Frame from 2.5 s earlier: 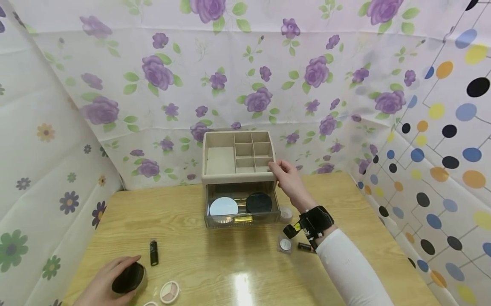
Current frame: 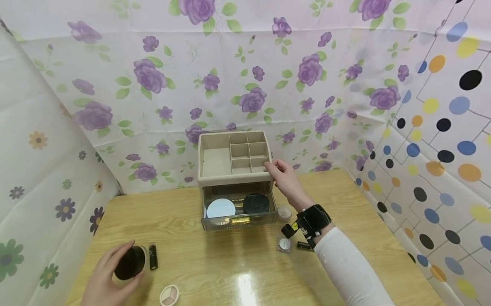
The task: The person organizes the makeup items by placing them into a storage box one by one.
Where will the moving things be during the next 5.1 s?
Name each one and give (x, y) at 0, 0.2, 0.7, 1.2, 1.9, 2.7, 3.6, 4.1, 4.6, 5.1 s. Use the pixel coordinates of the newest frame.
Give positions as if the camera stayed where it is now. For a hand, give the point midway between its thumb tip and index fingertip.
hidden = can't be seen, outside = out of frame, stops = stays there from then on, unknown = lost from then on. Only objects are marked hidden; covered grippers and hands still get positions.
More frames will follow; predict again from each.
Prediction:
round powder jar with black lid: (131, 263) (133, 255) (148, 232) (211, 197) (240, 197) (237, 194) (241, 191) (244, 190) (244, 190) (239, 189)
left hand: (140, 255) (142, 247) (157, 224) (216, 195) (240, 196) (237, 196) (236, 191) (242, 191) stops

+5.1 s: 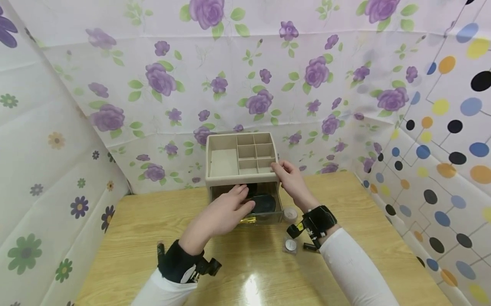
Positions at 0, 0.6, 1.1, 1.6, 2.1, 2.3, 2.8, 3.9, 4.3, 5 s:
clear drawer with gold handle: (252, 210) (252, 210) (252, 210) (245, 207) (245, 198) (245, 194) stops
left hand: (248, 194) (230, 201) (249, 227) (250, 221) (250, 206) (249, 199) (247, 189) (247, 207) stops

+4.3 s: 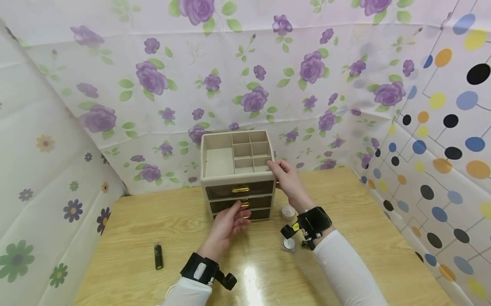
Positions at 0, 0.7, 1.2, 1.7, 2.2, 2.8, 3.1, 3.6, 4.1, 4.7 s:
clear drawer with gold handle: (241, 204) (242, 206) (242, 207) (242, 207) (241, 208) (242, 212) (242, 214) (242, 217) stops
left hand: (242, 204) (242, 206) (242, 208) (242, 209) (242, 212) (244, 221) (244, 225) (244, 230) (244, 233) (245, 236)

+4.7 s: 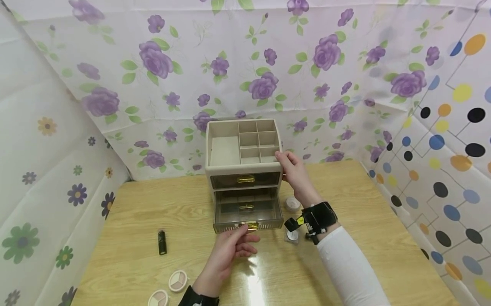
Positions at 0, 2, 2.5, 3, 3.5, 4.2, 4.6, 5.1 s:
green lip balm tube: hidden hidden hidden hidden (184, 244) (230, 215) (240, 207) (250, 207)

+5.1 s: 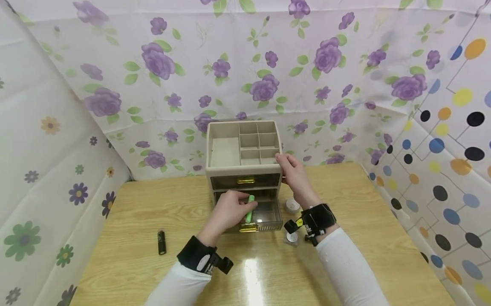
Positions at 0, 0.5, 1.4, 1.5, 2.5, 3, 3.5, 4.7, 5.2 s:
green lip balm tube: (250, 208) (262, 208) (267, 209) stops
left hand: (251, 198) (260, 208) (267, 203) (268, 203) (268, 201) (267, 199) (209, 206) (160, 233) (159, 234)

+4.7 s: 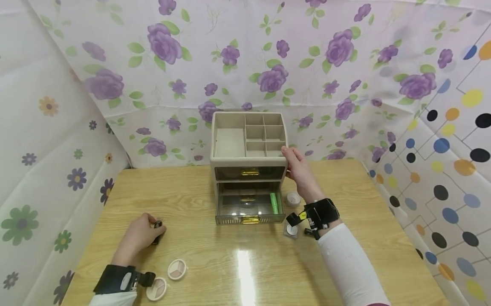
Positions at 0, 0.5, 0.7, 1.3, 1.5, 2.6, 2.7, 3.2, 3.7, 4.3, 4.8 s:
black lipstick tube: (157, 232) (156, 232) (156, 232) (156, 231) (155, 231) (174, 209) (178, 208) (210, 203) (239, 199) (254, 200) (261, 203)
left hand: (160, 223) (159, 224) (158, 223) (158, 222) (157, 221) (176, 197) (180, 196) (210, 188) (240, 188) (253, 189) (262, 196)

